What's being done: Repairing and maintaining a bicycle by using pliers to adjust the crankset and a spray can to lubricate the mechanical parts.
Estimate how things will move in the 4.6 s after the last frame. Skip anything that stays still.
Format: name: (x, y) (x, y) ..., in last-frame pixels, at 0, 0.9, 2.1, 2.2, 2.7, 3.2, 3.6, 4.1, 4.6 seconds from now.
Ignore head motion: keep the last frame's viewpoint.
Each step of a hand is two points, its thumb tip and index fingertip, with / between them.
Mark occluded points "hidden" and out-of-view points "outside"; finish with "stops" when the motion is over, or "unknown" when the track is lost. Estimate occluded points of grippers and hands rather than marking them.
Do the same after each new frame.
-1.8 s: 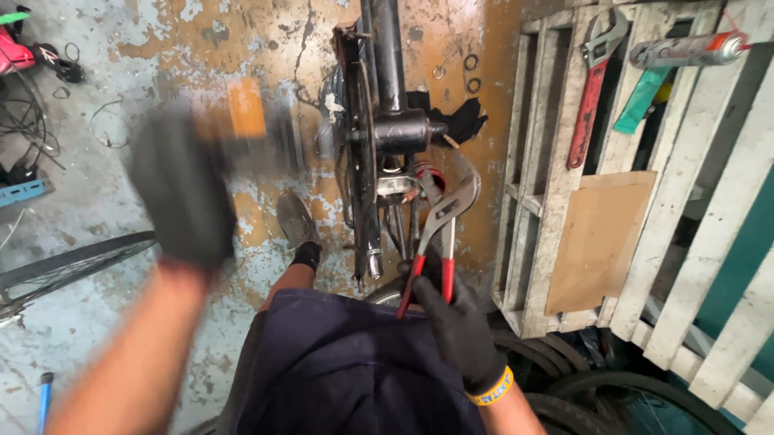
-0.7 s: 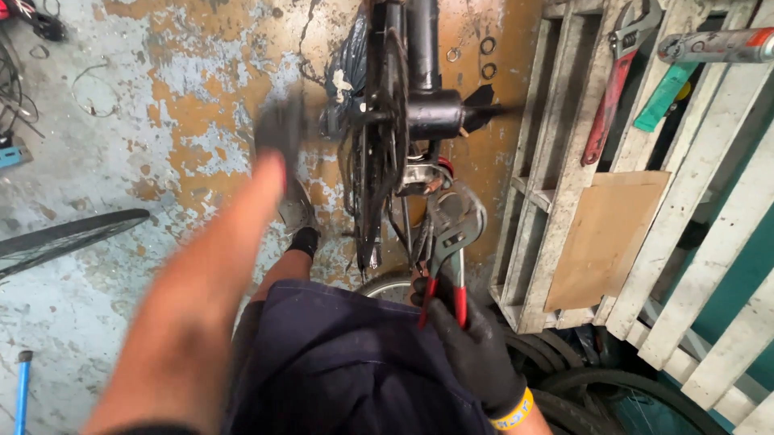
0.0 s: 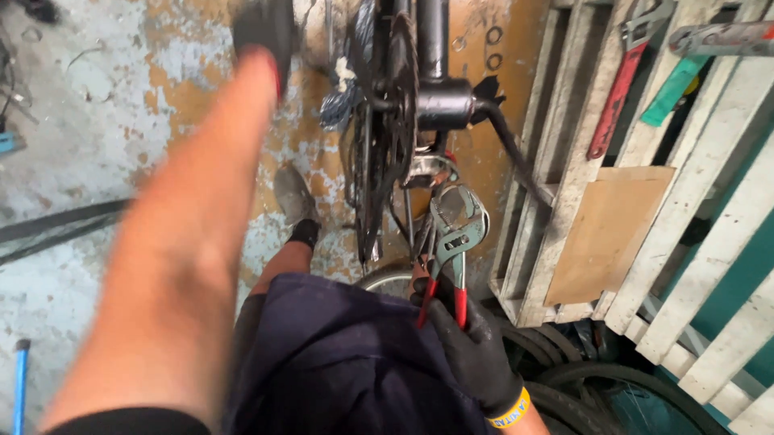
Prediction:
red-handled pliers: (451, 250) (433, 250) (441, 225) (445, 226) (476, 218) (492, 193) (449, 126) (471, 113) (502, 112)
right hand: (436, 307)/(433, 268) (417, 304)/(402, 288) (423, 284)/(414, 300) (428, 287)/(419, 299) (465, 271)/(453, 288) (498, 211)/(498, 203) (462, 142)/(464, 142) (512, 123)/(518, 118) (691, 57)/(766, 54)

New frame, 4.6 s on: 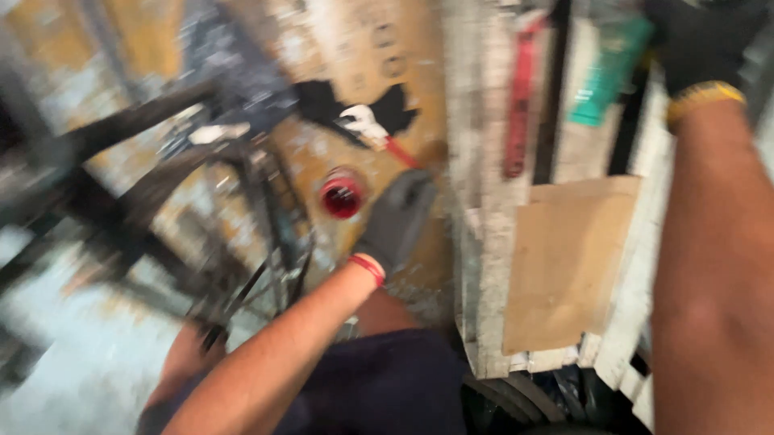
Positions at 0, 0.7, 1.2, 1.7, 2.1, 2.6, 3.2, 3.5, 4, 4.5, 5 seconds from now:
red-handled pliers: (380, 137) (345, 167) stops
worn metal pedal with orange reflectors: outside outside outside outside (5, 325) outside (6, 331) outside outside outside (17, 323)
left hand: (427, 185)/(426, 173) (41, 402)/(102, 363) outside/(33, 334) outside/(66, 329) outside/(75, 327) outside/(5, 347) (23, 367)/(33, 331) outside/(24, 318) outside/(18, 323) outside outside/(24, 315)
right hand: (587, 38)/(703, 16) outside/(120, 355) (51, 434)/(38, 375) outside/(31, 378) outside/(28, 377) outside/(38, 388) outside outside outside outside outside

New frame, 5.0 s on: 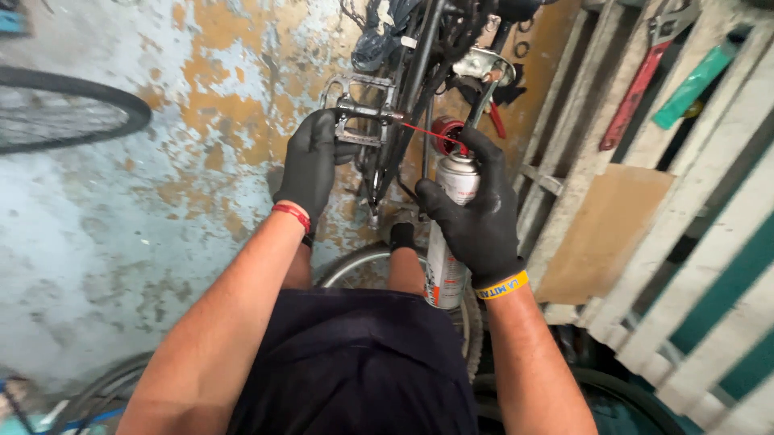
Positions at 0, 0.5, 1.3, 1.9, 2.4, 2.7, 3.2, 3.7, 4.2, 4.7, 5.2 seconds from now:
spray can with red straw: (451, 230) (460, 221) (460, 217) (457, 215) (456, 216) (457, 220) (456, 222) (457, 222) (461, 220) (463, 213) (461, 209)
left hand: (325, 115)/(336, 113) (354, 97)/(351, 112) (368, 72)/(330, 116) (355, 95)/(334, 97) (352, 134)/(337, 90) (352, 97)/(333, 107) (348, 132)/(333, 87) (361, 121)/(346, 63) (338, 137)/(352, 85) (366, 97)/(342, 62) (353, 100)/(334, 100)
right hand: (418, 174)/(468, 123) (436, 184)/(472, 136) (437, 179)/(470, 136) (435, 174)/(470, 124) (426, 170)/(461, 122) (435, 177)/(468, 131) (435, 175)/(479, 126) (439, 176)/(485, 129) (443, 178)/(488, 132) (448, 166)/(492, 121) (442, 167)/(485, 122)

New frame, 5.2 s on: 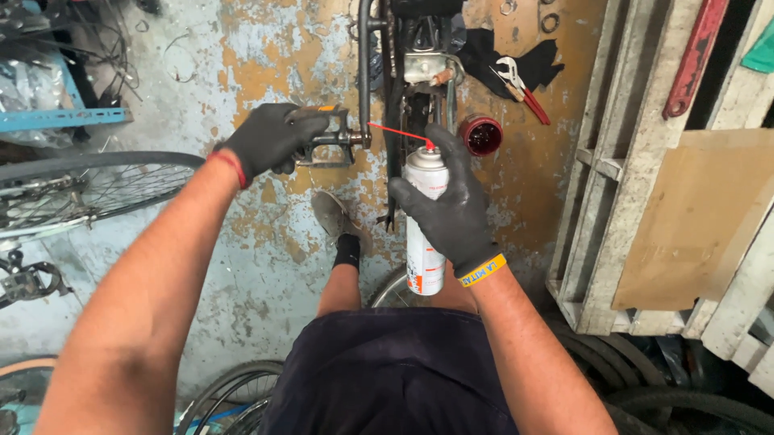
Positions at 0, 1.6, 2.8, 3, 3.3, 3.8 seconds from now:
spray can with red straw: (426, 221) (464, 241) (419, 261) (420, 258) (426, 260) (498, 258)
worn metal pedal with orange reflectors: (321, 137) outside (296, 144) (287, 133) (283, 131) (276, 129)
black bicycle crankset: (387, 10) outside outside stops
left hand: (328, 126)/(319, 129) (290, 47)/outside (304, 165)/(318, 134) (314, 124)/(310, 112) (296, 89)/(313, 88) (426, 259)/(442, 236)
right hand: (395, 180)/(439, 124) (445, 200)/(508, 136) (413, 221)/(478, 170) (409, 217)/(476, 162) (418, 217)/(489, 164) (481, 239)/(614, 196)

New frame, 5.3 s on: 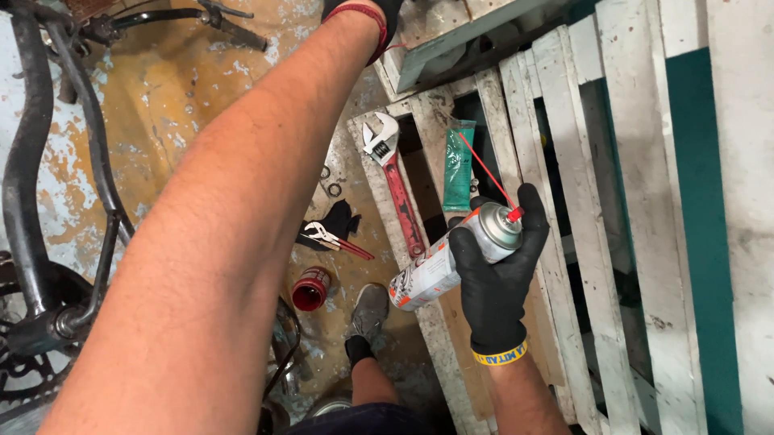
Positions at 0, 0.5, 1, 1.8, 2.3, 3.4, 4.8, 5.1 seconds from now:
spray can with red straw: (453, 257) (450, 236) (456, 235) (458, 280) (465, 298) (470, 257) stops
black pedal: hidden hidden (409, 57) (402, 278) stops
right hand: (457, 231)/(530, 192) (458, 198)/(535, 163) (456, 222)/(528, 184) (449, 290)/(485, 276) (457, 307)/(493, 297) (228, 361)/(211, 317) outside outside

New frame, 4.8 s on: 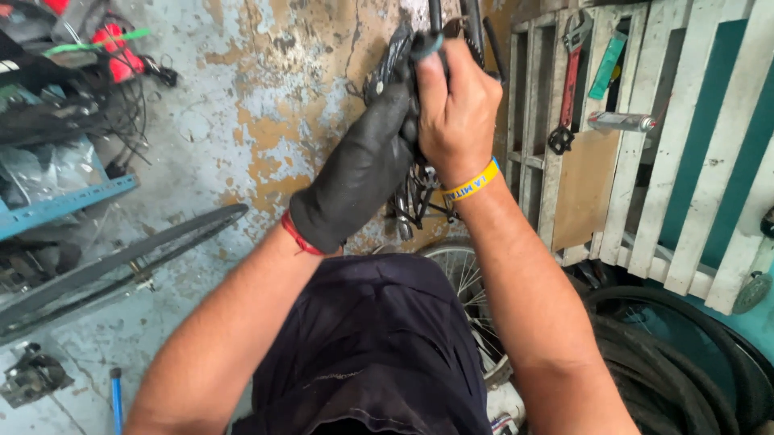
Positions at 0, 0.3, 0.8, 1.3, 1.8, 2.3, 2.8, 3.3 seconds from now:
pair of black work gloves: (405, 109) (456, 141) (407, 56) outside (504, 34) (506, 77) stops
left hand: (413, 98)/(445, 62) (397, 200)/(393, 166) (381, 67)/(361, 20) outside outside outside outside outside
right hand: (432, 60)/(431, 68) (567, 34)/(550, 49) (456, 38)/(440, 25) outside (495, 29)/(528, 27) (493, 82)/(491, 88) outside outside

